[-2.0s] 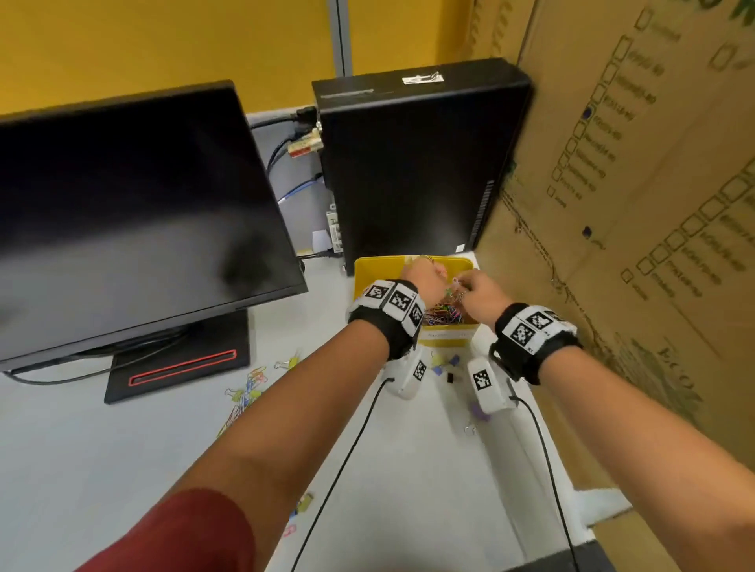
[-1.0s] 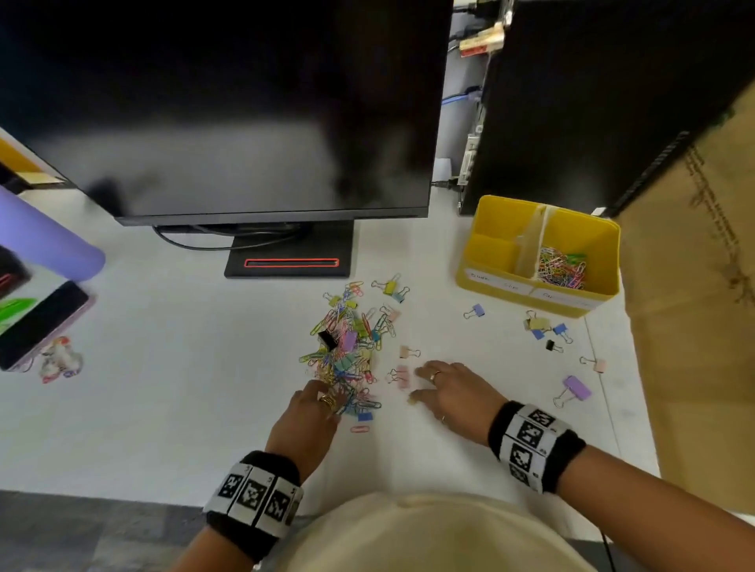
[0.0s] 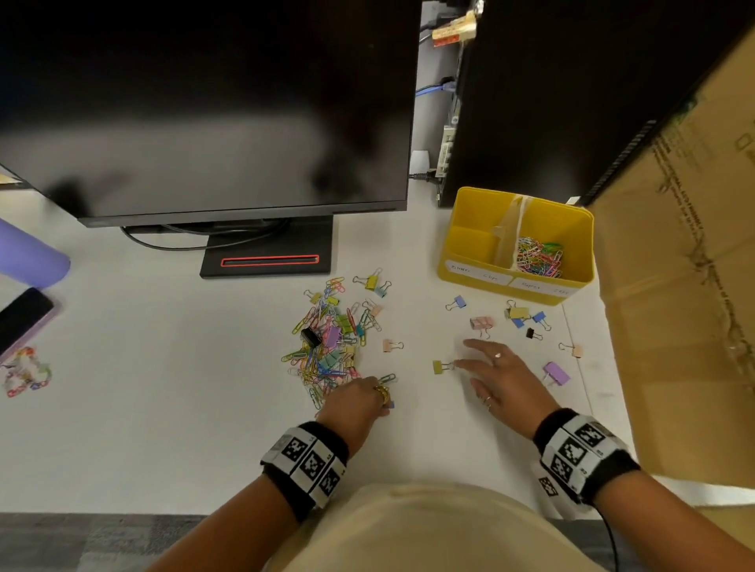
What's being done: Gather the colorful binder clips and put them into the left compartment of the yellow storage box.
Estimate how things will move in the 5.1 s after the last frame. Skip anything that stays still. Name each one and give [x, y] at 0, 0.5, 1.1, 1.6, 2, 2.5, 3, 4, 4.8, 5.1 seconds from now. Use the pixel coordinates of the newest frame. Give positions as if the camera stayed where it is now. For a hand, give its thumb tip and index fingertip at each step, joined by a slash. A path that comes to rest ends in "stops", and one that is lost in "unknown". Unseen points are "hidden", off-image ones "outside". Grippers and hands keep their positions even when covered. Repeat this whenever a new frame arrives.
large black binder clip: [310, 337] [310, 337] [310, 337] [310, 337] [310, 337] hidden hidden [316, 339] [267, 331] [250, 327]
small olive binder clip: [439, 367] [465, 356] [496, 343] stops
left hand: [389, 397]/[386, 391] [352, 363]/[360, 344] [355, 339]/[358, 339] [282, 331]/[285, 330] [251, 352]/[252, 331] [321, 344]/[323, 325] [337, 344]/[329, 345] [322, 342]/[317, 326] [288, 322]/[281, 297] [355, 327]/[362, 330]
right hand: [478, 388]/[458, 366] [450, 413]/[434, 376] [407, 365]/[382, 339] [364, 379]/[338, 371] [374, 398]/[357, 395] [363, 386]/[359, 387] [378, 406]/[370, 408] [359, 380]/[339, 375] [399, 334]/[387, 327] [390, 344]/[378, 337]

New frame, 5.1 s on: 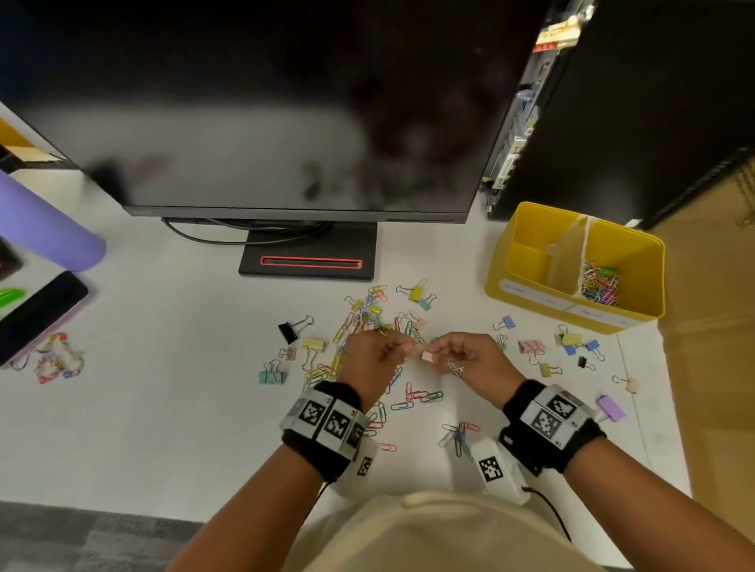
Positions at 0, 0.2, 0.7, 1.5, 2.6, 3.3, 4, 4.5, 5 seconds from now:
lilac binder clip: [377, 344] [377, 344] [376, 345] [385, 351] [311, 316] stops
green binder clip: [388, 333] [388, 333] [389, 336] hidden [476, 290] stops
left hand: [406, 344]/[412, 347] [386, 373]/[381, 380] [380, 351]/[371, 339] [374, 362]/[386, 333] [336, 350]/[356, 308] [397, 331]/[396, 339] [346, 327]/[353, 315] [356, 320]/[351, 320] [333, 297]/[324, 293]
right hand: [439, 364]/[428, 355] [473, 357]/[460, 353] [387, 342]/[380, 327] [416, 330]/[413, 323] [390, 322]/[381, 313] [408, 349]/[405, 331] [450, 286]/[440, 278] [454, 300]/[432, 289] [413, 327]/[416, 328]

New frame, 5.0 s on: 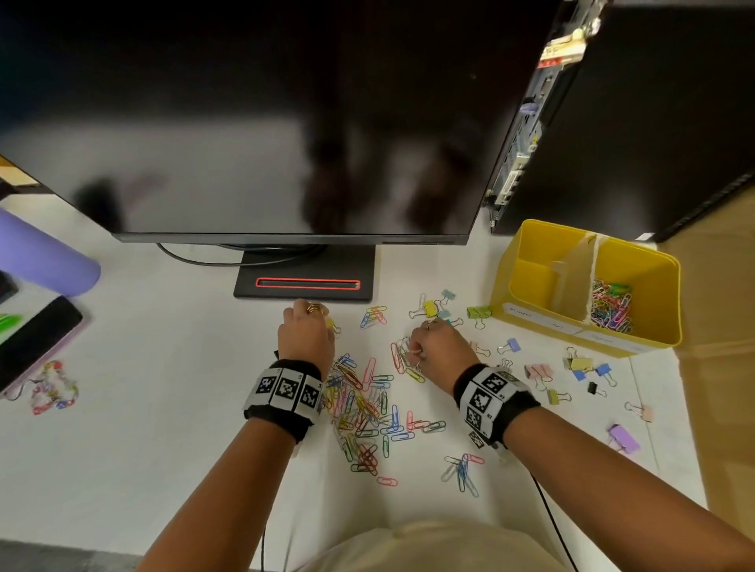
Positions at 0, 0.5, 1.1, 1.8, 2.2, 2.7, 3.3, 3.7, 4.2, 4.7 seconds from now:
bunch of colorful paper clips: [366, 410] [366, 410] [366, 410] [366, 410] [348, 452] [387, 464] [423, 461] [411, 458] [413, 441] [424, 450]
left hand: [329, 322]/[321, 316] [367, 356]/[388, 317] [378, 363]/[367, 332] [296, 394]/[299, 359] [342, 468]/[324, 407] [391, 472]/[358, 405] [418, 407]/[402, 358] [380, 414]/[353, 367] [420, 487]/[407, 423] [395, 413]/[403, 401]
right hand: [413, 352]/[416, 353] [456, 319]/[437, 298] [431, 320]/[421, 300] [374, 362]/[372, 360] [388, 412]/[376, 405] [392, 417]/[389, 372] [463, 462]/[477, 431] [442, 436]/[443, 383] [431, 455]/[425, 410] [481, 433]/[468, 426]

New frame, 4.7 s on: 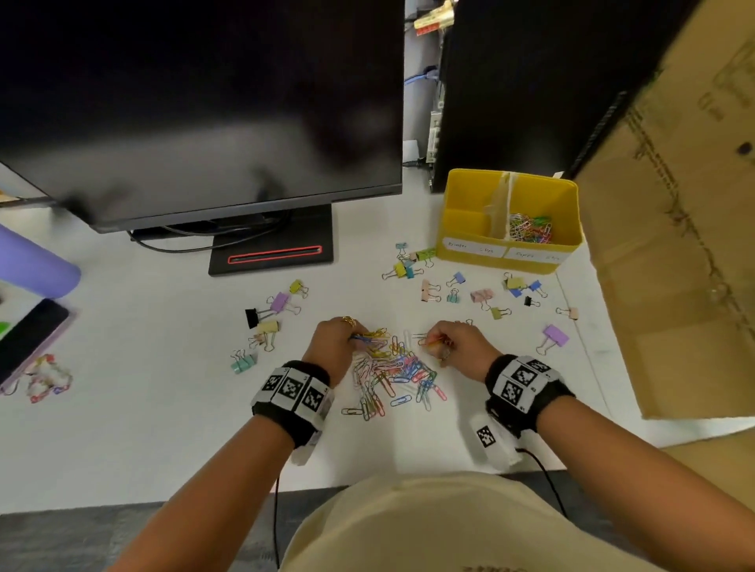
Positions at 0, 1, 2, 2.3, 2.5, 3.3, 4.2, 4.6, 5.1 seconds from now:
bunch of colorful paper clips: [392, 372] [392, 372] [388, 348] [446, 306] [505, 238] [531, 227] stops
left hand: [361, 340]/[368, 332] [476, 232]/[482, 235] [371, 344]/[373, 342] [390, 304]/[392, 302] [473, 244]/[469, 253] [395, 290]/[416, 294] [359, 416]/[367, 389] [367, 343]/[366, 339] [508, 226]/[493, 236]
right hand: [437, 347]/[425, 344] [493, 283]/[486, 272] [429, 335]/[409, 328] [441, 314]/[439, 316] [501, 250]/[493, 251] [478, 322]/[464, 308] [412, 349]/[395, 348] [418, 344]/[412, 348] [544, 208]/[541, 203]

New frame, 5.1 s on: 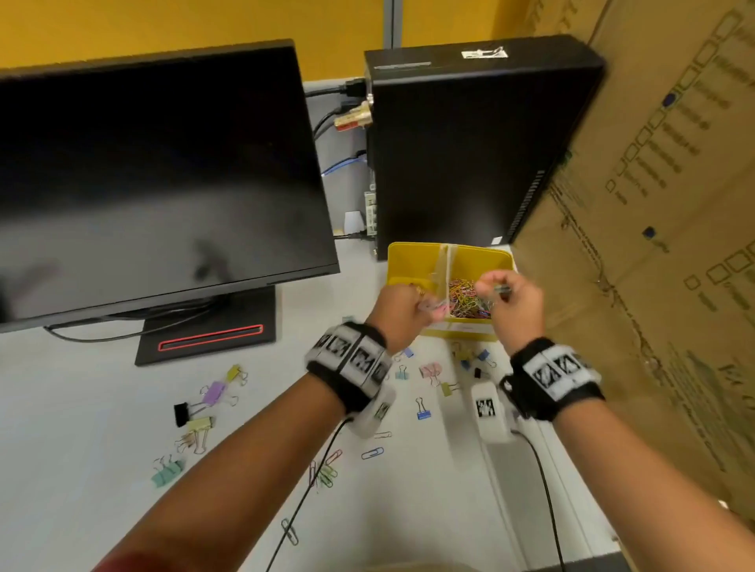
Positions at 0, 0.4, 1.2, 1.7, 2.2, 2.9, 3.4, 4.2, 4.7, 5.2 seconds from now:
left hand: [442, 310]/[431, 318] [471, 289]/[456, 283] [302, 538]/[311, 462] [314, 475]/[315, 451] [313, 476]/[314, 459] [277, 461]/[295, 459] [258, 442]/[274, 443] [278, 491]/[271, 485] [283, 490]/[281, 490] [291, 475]/[300, 458]
right hand: [477, 287]/[474, 284] [489, 326]/[479, 312] [384, 445]/[362, 429] [388, 484]/[373, 474] [389, 460]/[364, 450] [329, 426]/[336, 424] [341, 433]/[332, 427] [330, 461]/[337, 447] [352, 447]/[343, 447] [479, 287]/[471, 278]

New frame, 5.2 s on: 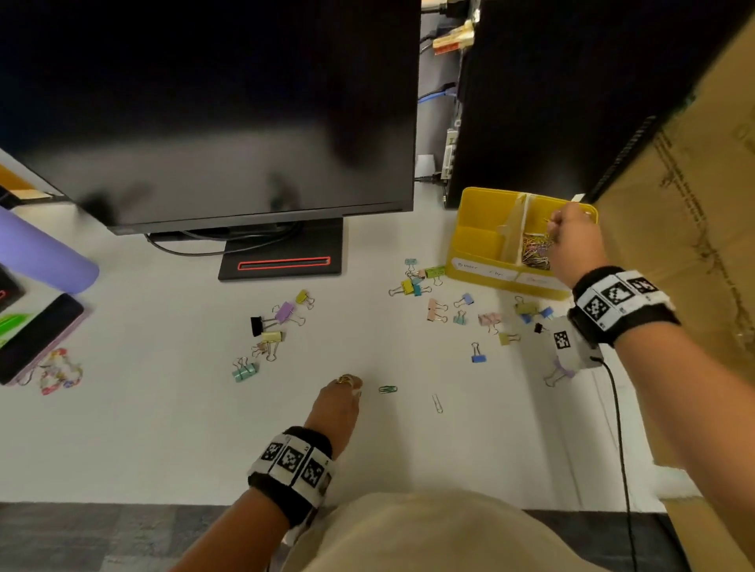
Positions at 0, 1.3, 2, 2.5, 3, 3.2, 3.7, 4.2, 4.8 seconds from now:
large purple binder clip: [562, 370] [562, 370] [562, 370] [559, 368] [555, 368] [537, 329] [482, 250] stops
small peach binder clip: [585, 344] [585, 344] hidden hidden hidden [524, 324] hidden hidden hidden
pink patterned binder clip: [490, 320] [490, 320] [490, 320] hidden hidden hidden [484, 232] [466, 231] [466, 231]
green binder clip: [435, 272] [435, 272] [435, 272] [435, 272] [435, 272] [435, 272] hidden hidden [445, 307]
left hand: [350, 390]/[358, 378] [385, 389]/[389, 385] [552, 235]/[562, 232] [490, 377]/[507, 330] [458, 339]/[459, 329] [462, 311]/[465, 315] [496, 189]/[482, 212] [441, 307]/[442, 277] [441, 322]/[441, 288]
right hand: [558, 236]/[551, 228] [512, 384]/[489, 384] [628, 262]/[604, 256] [565, 373]/[552, 346] [553, 368]/[541, 362] [534, 333]/[524, 329] [507, 235]/[512, 220] [505, 335]/[521, 308] [517, 332]/[502, 320]

